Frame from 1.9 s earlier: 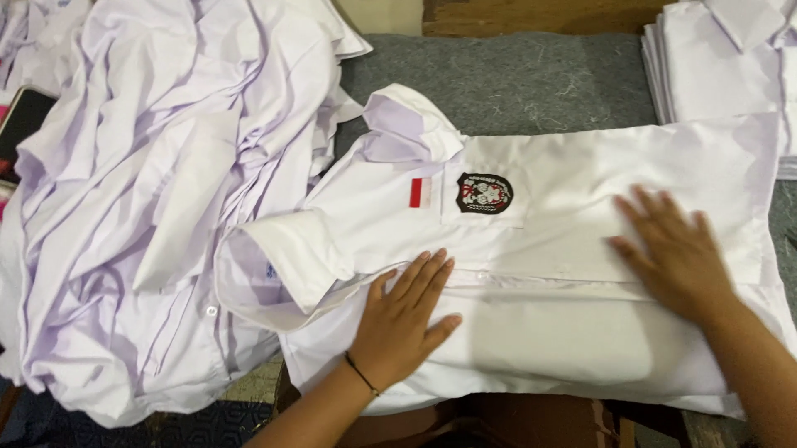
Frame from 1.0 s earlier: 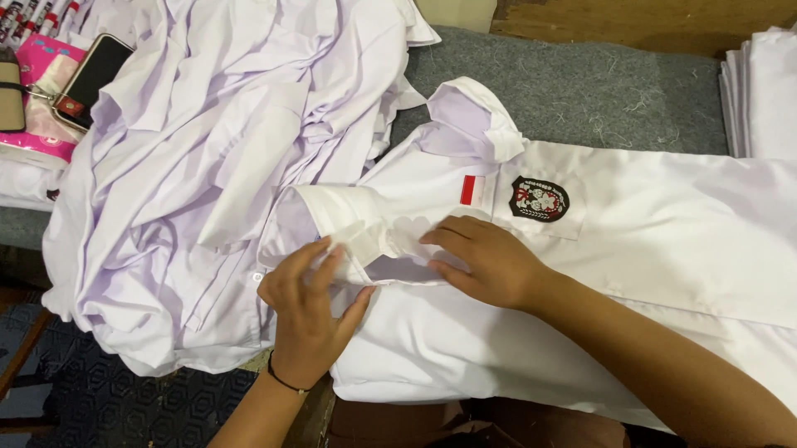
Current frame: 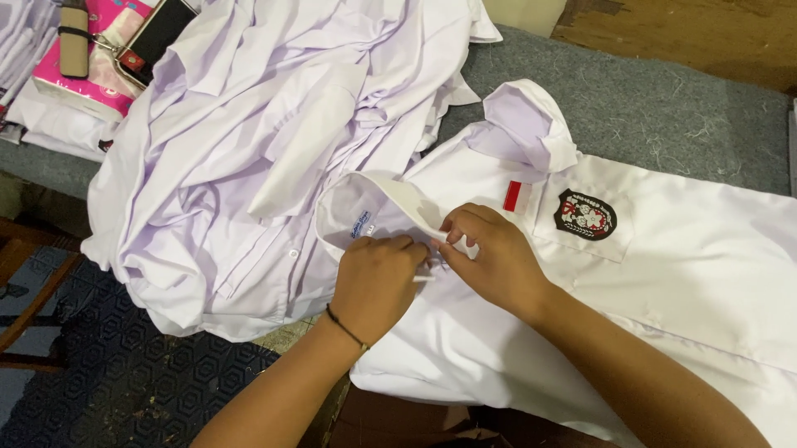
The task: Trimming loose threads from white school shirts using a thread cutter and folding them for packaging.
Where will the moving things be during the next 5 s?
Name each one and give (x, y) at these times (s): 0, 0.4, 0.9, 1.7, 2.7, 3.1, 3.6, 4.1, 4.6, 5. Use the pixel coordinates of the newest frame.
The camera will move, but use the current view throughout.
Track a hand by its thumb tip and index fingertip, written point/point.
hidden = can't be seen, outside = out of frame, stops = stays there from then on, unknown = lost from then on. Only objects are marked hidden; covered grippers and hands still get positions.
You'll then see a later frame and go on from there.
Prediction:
left hand: (402, 269)/(422, 259) (424, 249)/(422, 240) (425, 256)/(430, 237) (419, 249)/(427, 229) (425, 252)/(419, 234) (426, 250)/(417, 223) (429, 246)/(412, 208) (424, 247)/(408, 205) (410, 254)/(400, 246) (404, 259)/(382, 248)
right hand: (440, 243)/(452, 245) (443, 249)/(444, 245) (438, 244)/(440, 242) (447, 237)/(444, 240) (445, 246)/(447, 248) (443, 249)/(440, 250) (438, 258)/(439, 245) (441, 252)/(440, 251) (443, 250)/(446, 252) (455, 250)/(451, 248)

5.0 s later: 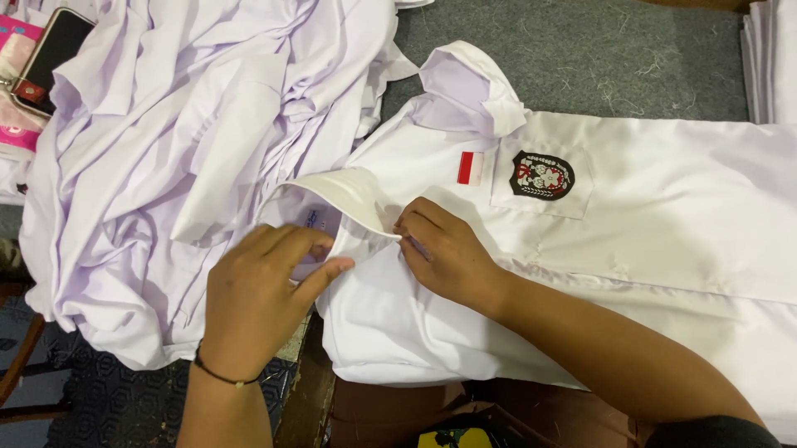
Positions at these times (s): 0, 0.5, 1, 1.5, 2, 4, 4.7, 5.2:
white school shirt with badge and flag patch: (545, 254) (545, 254) (547, 256) (549, 256) (548, 255) (567, 261) stops
left hand: (348, 260)/(324, 252) (349, 279)/(321, 236) (373, 244)/(389, 226) (362, 241)/(374, 237) (359, 237)/(375, 230) (374, 368)/(352, 347) (394, 236)/(389, 231) (397, 224)/(390, 236)
right hand: (409, 238)/(403, 237) (410, 236)/(399, 241) (400, 235)/(401, 248) (400, 232)/(397, 235) (401, 230)/(395, 230) (410, 230)/(401, 229) (415, 229)/(420, 233) (407, 235)/(410, 224)

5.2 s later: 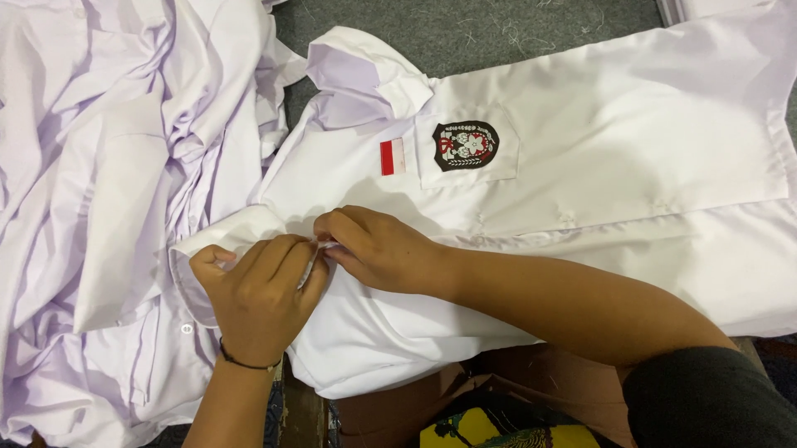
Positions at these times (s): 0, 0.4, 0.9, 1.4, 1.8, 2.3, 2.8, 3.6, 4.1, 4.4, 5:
white school shirt with badge and flag patch: (493, 227) (495, 226) (498, 228) (496, 228) (496, 228) (488, 226) (478, 229) (471, 228) stops
left hand: (312, 242)/(309, 256) (313, 243)/(313, 253) (303, 250)/(310, 255) (323, 228)/(327, 229) (321, 235)/(327, 232) (284, 252)/(299, 254) (293, 274)/(302, 259) (279, 257)/(295, 251) (280, 264)/(294, 263) stops
right hand: (330, 248)/(327, 238) (328, 246)/(325, 240) (337, 242)/(329, 231) (339, 244)/(322, 205) (337, 243)/(324, 216) (335, 255)/(332, 242) (328, 254)/(328, 244) (315, 259)/(318, 240) (321, 254)/(322, 243) (319, 255)/(324, 244) (320, 266)/(322, 253)

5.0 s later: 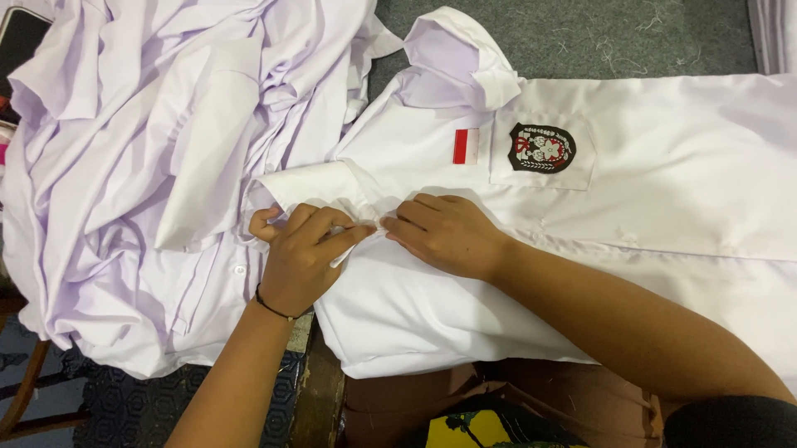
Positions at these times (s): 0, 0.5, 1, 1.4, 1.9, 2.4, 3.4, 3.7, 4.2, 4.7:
white school shirt with badge and flag patch: (545, 228) (543, 228) (550, 229) (556, 230) (558, 229) (556, 230) (561, 229) (561, 231) (557, 234) (551, 231)
left hand: (347, 229)/(365, 230) (350, 237)/(365, 232) (379, 238)/(387, 226) (449, 245)/(451, 246) (450, 251)/(452, 244) (447, 243)/(452, 243) (425, 260)/(435, 246) (430, 251)/(444, 237) (439, 257)/(427, 208) (437, 258)/(413, 193)
right hand: (388, 235)/(390, 223) (427, 233)/(430, 214) (498, 244)/(496, 241) (529, 226)/(512, 221) (470, 241)/(471, 226) (488, 203)/(486, 205) (638, 249)/(637, 237) (702, 249)/(711, 246) outside outside

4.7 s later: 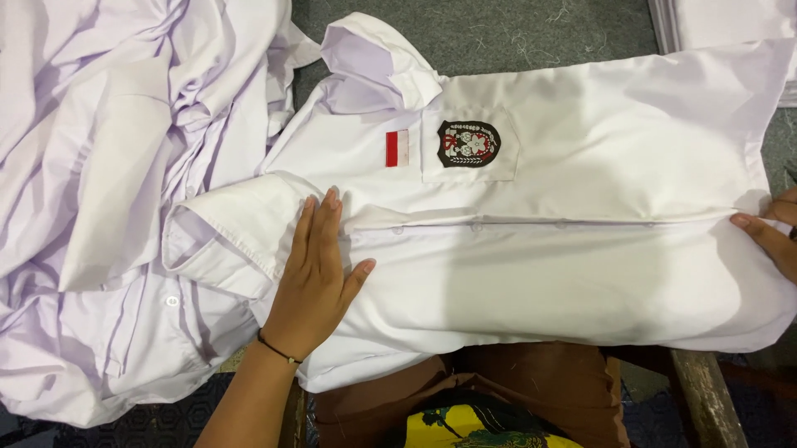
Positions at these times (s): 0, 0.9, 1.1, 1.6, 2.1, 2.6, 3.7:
left hand: (370, 263)/(336, 201) (389, 236)/(384, 229) (388, 231)/(388, 232) (413, 328)/(429, 323) (392, 238)/(386, 227) (383, 225)/(383, 219) (387, 228)/(387, 227)
right hand: (735, 217)/(771, 236) (415, 228)/(410, 223) (411, 222)/(407, 219) (410, 220)/(402, 205) (402, 223)/(399, 218) (405, 218)/(414, 219) (396, 233)/(400, 225)

